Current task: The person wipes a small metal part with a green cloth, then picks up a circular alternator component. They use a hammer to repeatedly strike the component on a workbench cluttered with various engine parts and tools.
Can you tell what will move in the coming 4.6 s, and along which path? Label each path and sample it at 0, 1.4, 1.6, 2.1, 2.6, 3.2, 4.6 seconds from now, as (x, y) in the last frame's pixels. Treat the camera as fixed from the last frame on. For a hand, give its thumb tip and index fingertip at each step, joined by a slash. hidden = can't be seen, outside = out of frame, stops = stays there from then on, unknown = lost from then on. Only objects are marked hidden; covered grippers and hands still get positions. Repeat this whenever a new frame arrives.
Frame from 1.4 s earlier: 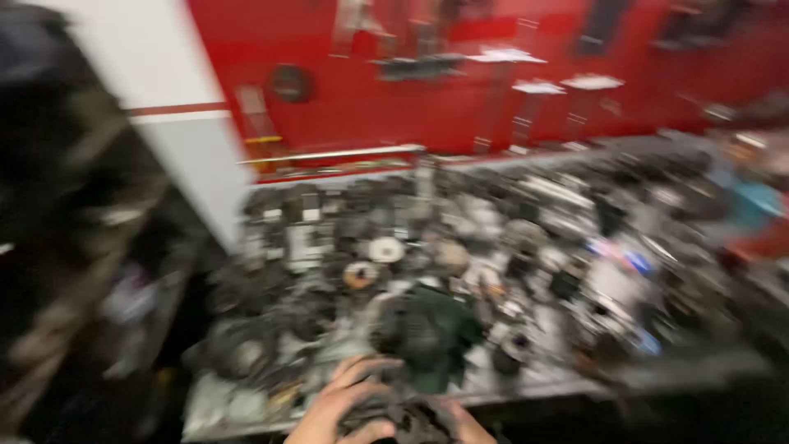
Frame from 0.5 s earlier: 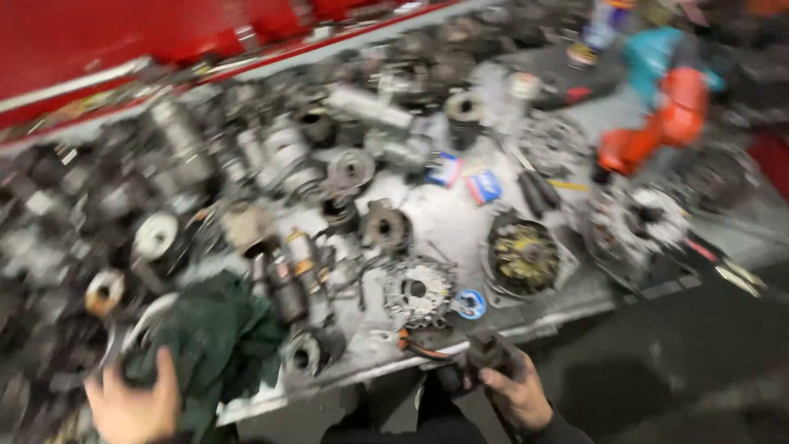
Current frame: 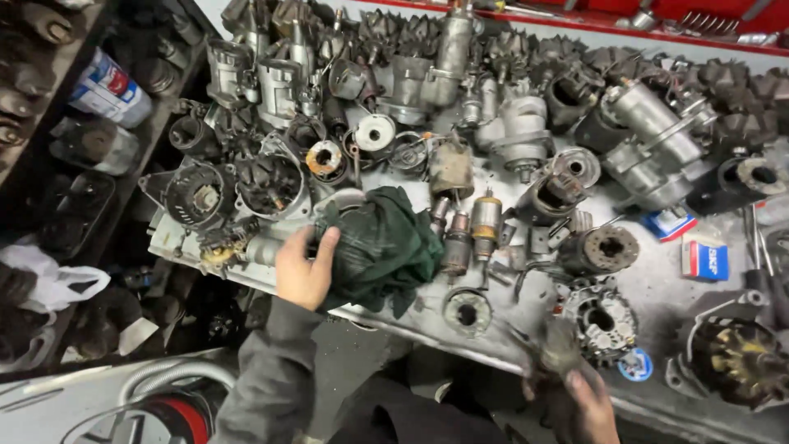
green cloth: (376, 250) (403, 337) (404, 338) (403, 341) (367, 304) (384, 316) (377, 318)
small metal part with yellow tip: (555, 352) hidden hidden hidden (446, 337) (438, 341) (412, 356)
left hand: (335, 232)/(321, 234) (406, 298)/(414, 296) (409, 301)/(418, 298) (404, 329)/(415, 313) (364, 325)/(385, 290) (410, 319)/(416, 303) (389, 342)/(402, 317)
right hand: (569, 376)/(548, 346) (415, 354)/(425, 326) (443, 346)/(440, 323) (472, 333)/(438, 321) (469, 342)/(435, 330) (420, 359)/(440, 333) (418, 353)/(403, 348)

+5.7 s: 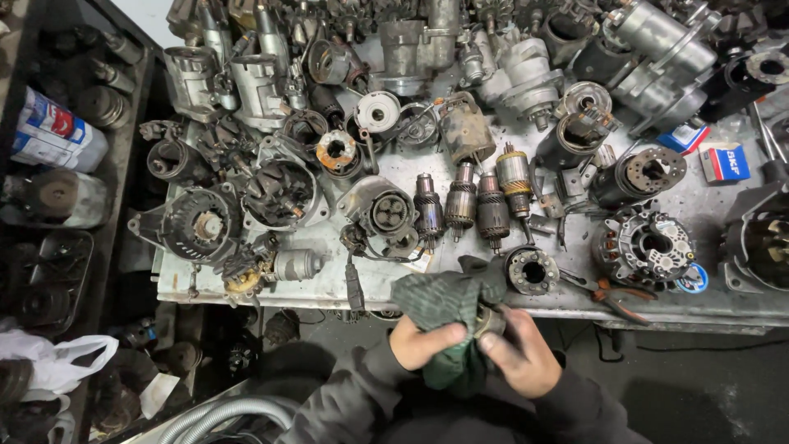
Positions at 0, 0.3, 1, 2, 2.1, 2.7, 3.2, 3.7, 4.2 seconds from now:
green cloth: (449, 318) (432, 310) (427, 308) (420, 304) (424, 305) (386, 268) (393, 240) stops
small metal part with yellow tip: (488, 323) (483, 314) (485, 310) (481, 305) (478, 306) (486, 307) (613, 357) (691, 373) (657, 319)
left hand: (460, 332)/(469, 298) (457, 311)/(455, 293) (462, 310)/(460, 284) (422, 300)/(427, 274) (448, 324)/(448, 279) (370, 240)/(373, 231) (640, 256)/(619, 217) (672, 244)/(618, 213) (656, 235)/(604, 212)
right hand: (484, 345)/(490, 308) (469, 331)/(481, 301) (466, 332)/(484, 305) (467, 321)/(487, 280) (469, 324)/(484, 282) (470, 331)/(490, 287) (588, 374)/(615, 345) (671, 378)/(699, 360) (644, 328)/(670, 311)

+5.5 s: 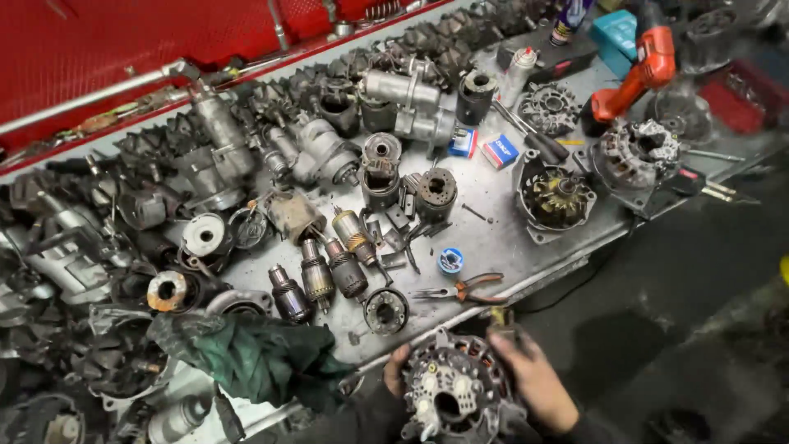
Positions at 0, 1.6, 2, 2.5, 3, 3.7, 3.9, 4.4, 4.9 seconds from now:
small metal part with yellow tip: (505, 331) hidden hidden hidden (558, 278) (552, 230) (551, 220) (549, 202) (550, 226)
alternator rear housing with stator: (454, 392) (443, 365) (453, 404) (511, 359) (589, 298) (588, 176) (574, 181) (544, 203) (548, 226)
alternator front housing with rotor: (555, 195) (555, 195) (555, 195) (555, 195) (555, 195) (555, 195) (555, 195) (524, 176) (527, 193)
left hand: (405, 365)/(441, 359) (381, 344)/(406, 332) (386, 370)/(421, 354) (415, 344)/(427, 322) (576, 288)/(554, 263) (611, 173)/(595, 156) (595, 182)/(581, 166) (513, 194)/(498, 187) (508, 209)/(502, 199)

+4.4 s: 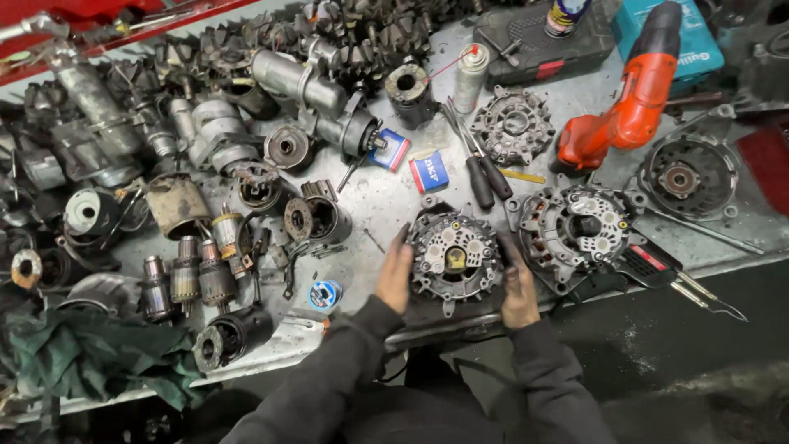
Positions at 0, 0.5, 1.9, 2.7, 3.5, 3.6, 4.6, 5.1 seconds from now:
small metal part with yellow tip: (456, 259) (429, 292) (433, 280) (433, 286) (435, 293) (438, 294) (433, 284) (444, 295)
alternator rear housing with stator: (454, 257) (430, 289) (433, 271) (431, 281) (433, 289) (435, 290) (433, 284) (442, 288)
alternator front housing with rotor: (439, 220) (426, 244) (437, 235) (436, 241) (441, 246) (443, 246) (438, 243) (449, 242)
left hand: (403, 246)/(403, 225) (390, 263)/(402, 242) (401, 244)/(413, 234) (406, 250)/(416, 241) (406, 249)/(421, 238) (407, 249)/(421, 240) (397, 275)/(406, 243) (411, 245)/(417, 249)
right hand: (509, 273)/(505, 238) (493, 300)/(493, 275) (472, 229)/(454, 236) (467, 221)/(464, 222) (480, 229)/(464, 234) (481, 230)/(469, 233) (479, 297)/(468, 270) (496, 210)/(497, 239)

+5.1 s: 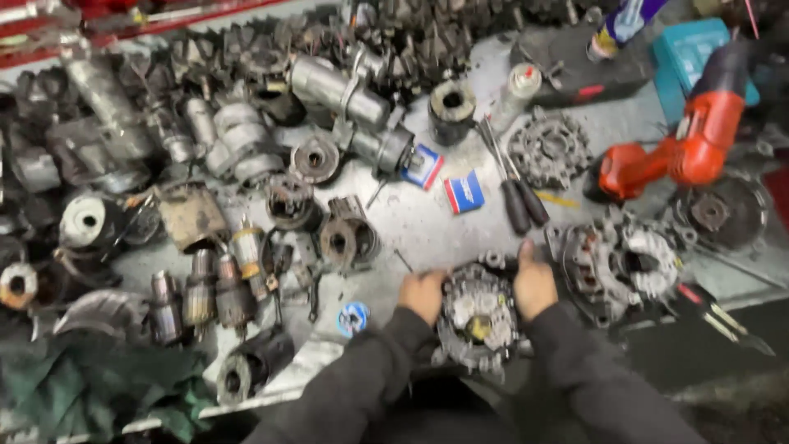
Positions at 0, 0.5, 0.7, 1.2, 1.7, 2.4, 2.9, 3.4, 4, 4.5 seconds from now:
small metal part with yellow tip: (478, 328) (482, 318) (483, 319) (482, 319) (490, 313) (491, 320) (491, 320) hidden hidden hidden
alternator rear housing with stator: (476, 321) (481, 314) (480, 314) (482, 321) (473, 318) (465, 327) (465, 327) (465, 327) (456, 328) (454, 326)
alternator front housing with rotor: (482, 273) (482, 267) (451, 275) (447, 316) (434, 309) (427, 327) stops
left hand: (442, 273)/(445, 276) (438, 275)/(443, 273) (427, 311)/(430, 306) (413, 329)/(396, 302) (442, 338)/(418, 293) (349, 283)/(342, 279) (349, 276)/(349, 274) (344, 278)/(345, 275) (326, 433)/(339, 425) (327, 432)/outside
right hand: (524, 239)/(520, 265) (533, 244)/(530, 261) (540, 286)/(527, 285) (547, 373)/(515, 383) (501, 419)/(499, 413) (431, 233)/(432, 221) (398, 253)/(407, 236) (453, 349)/(468, 320) (418, 362)/(425, 352) (422, 360)/(426, 348)

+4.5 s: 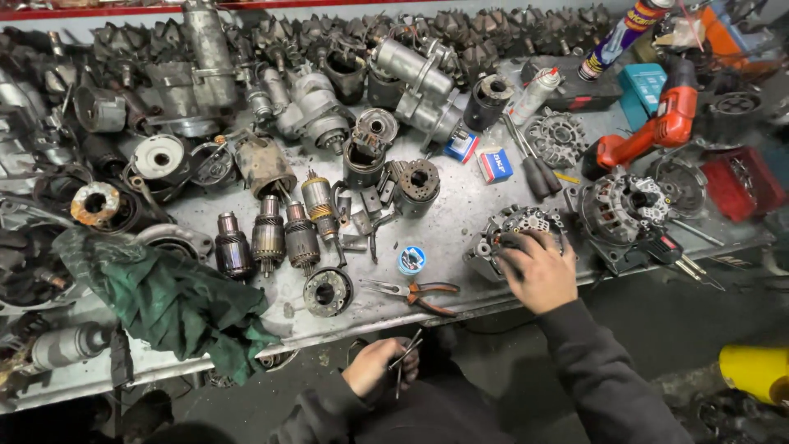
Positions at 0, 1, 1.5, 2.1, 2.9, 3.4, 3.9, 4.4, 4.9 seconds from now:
alternator rear housing with stator: (520, 241) (527, 243) (532, 242) stops
alternator front housing with rotor: (483, 253) (490, 242) (494, 249) (494, 249) (494, 249) (494, 249) (494, 249) (517, 210) (527, 210)
bunch of long bolts: (403, 358) (429, 343) (461, 349) (434, 315) (413, 328) (452, 356) hidden hidden hidden
left hand: (404, 350)/(405, 361) (427, 345)/(427, 356) (459, 358)/(461, 352) (439, 316)/(446, 315) (421, 330)/(423, 336) (452, 366)/(451, 363) (515, 318)/(477, 278) (524, 281)/(502, 219) (506, 282)/(513, 216)
right hand: (500, 264)/(504, 254) (516, 253)/(547, 228) (484, 373)/(479, 348) (510, 344)/(513, 323) (521, 266)/(527, 255) (484, 331)/(485, 310) (526, 346)/(523, 342) (565, 280)/(579, 271) (546, 289)/(558, 280)

